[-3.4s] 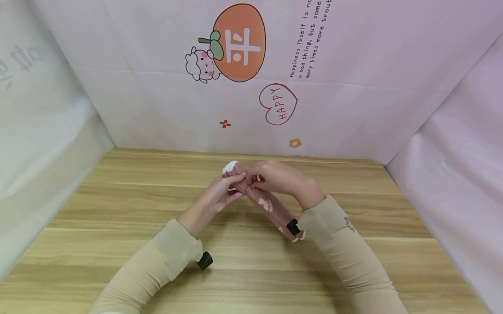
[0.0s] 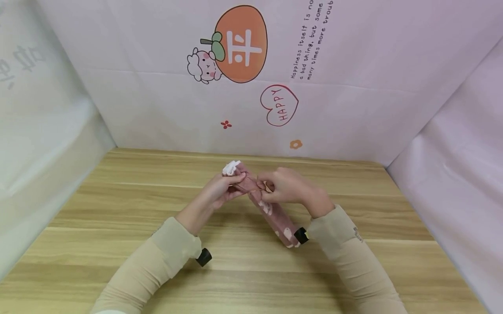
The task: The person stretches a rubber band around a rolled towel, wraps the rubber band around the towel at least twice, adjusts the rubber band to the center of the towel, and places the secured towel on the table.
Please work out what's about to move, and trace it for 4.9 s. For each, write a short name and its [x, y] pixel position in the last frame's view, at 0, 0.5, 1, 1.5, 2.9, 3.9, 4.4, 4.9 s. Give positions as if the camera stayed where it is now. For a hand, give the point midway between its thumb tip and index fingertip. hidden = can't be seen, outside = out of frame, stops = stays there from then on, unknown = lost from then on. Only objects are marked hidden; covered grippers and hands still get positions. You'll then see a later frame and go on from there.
rolled pink floral towel: [260, 201] [256, 198] [255, 197] [254, 197] [257, 195] [250, 186] [255, 193] [257, 195]
right hand: [270, 194] [269, 195] [268, 197] [262, 192] [263, 189] [257, 189] [262, 187] [257, 184]

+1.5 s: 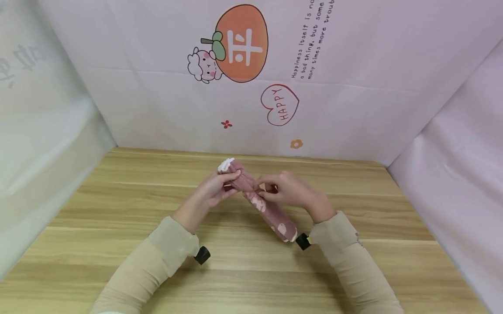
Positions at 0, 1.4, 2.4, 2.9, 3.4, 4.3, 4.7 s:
rolled pink floral towel: [255, 197] [258, 195] [251, 186] [256, 193] [257, 195] [256, 199] [256, 200]

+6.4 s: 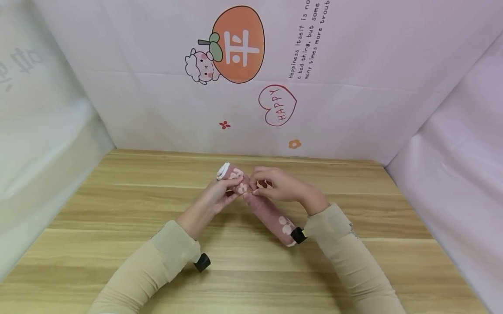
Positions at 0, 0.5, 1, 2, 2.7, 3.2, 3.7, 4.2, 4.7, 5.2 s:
rolled pink floral towel: [254, 201] [257, 204] [252, 200] [250, 198] [252, 197] [252, 193] [253, 190] [251, 185] stops
thin rubber band: [249, 193] [251, 193] [250, 193] [250, 196] [252, 195] [252, 193] [253, 190] [250, 184] stops
left hand: [247, 177] [249, 178] [244, 175] [240, 172] [240, 173] [238, 171] [238, 170] [241, 173] stops

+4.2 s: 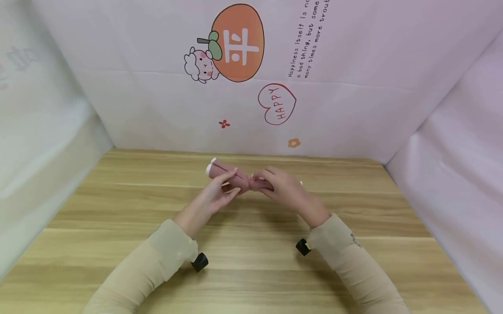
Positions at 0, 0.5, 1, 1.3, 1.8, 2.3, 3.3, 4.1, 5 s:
rolled pink floral towel: [251, 184] [249, 182] [249, 185] [252, 189] [252, 196] [252, 201] [253, 202] [252, 199] [251, 197]
thin rubber band: [250, 183] [248, 182] [247, 184] [247, 187] [245, 191] [245, 196] [250, 198] stops
left hand: [240, 172] [241, 170] [241, 172] [243, 174] [243, 179] [244, 183] [246, 182] [242, 180] [241, 177]
right hand: [259, 185] [258, 186] [259, 186] [259, 183] [253, 189] [253, 195] [261, 198] stops

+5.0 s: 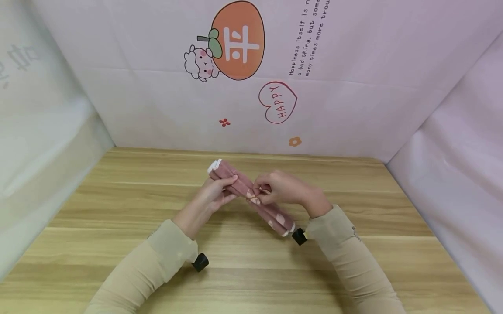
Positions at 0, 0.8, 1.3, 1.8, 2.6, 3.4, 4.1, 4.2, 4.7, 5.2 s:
rolled pink floral towel: [251, 196] [252, 195] [253, 193] [253, 189] [250, 189] [253, 200] [254, 202] [253, 198] [254, 188] [253, 186]

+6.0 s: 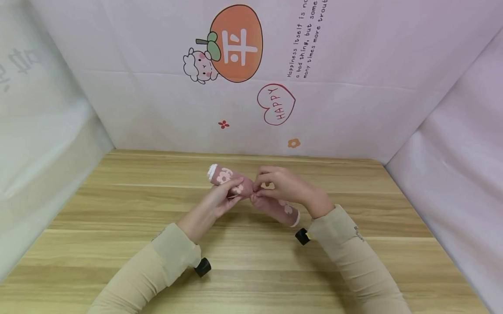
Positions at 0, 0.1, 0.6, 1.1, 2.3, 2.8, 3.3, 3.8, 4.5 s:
left hand: [247, 179] [246, 181] [248, 181] [248, 180] [248, 184] [249, 182] [249, 182] [244, 179] [237, 172]
right hand: [261, 195] [261, 197] [263, 202] [265, 202] [260, 204] [268, 203] [264, 199] [261, 193] [266, 193]

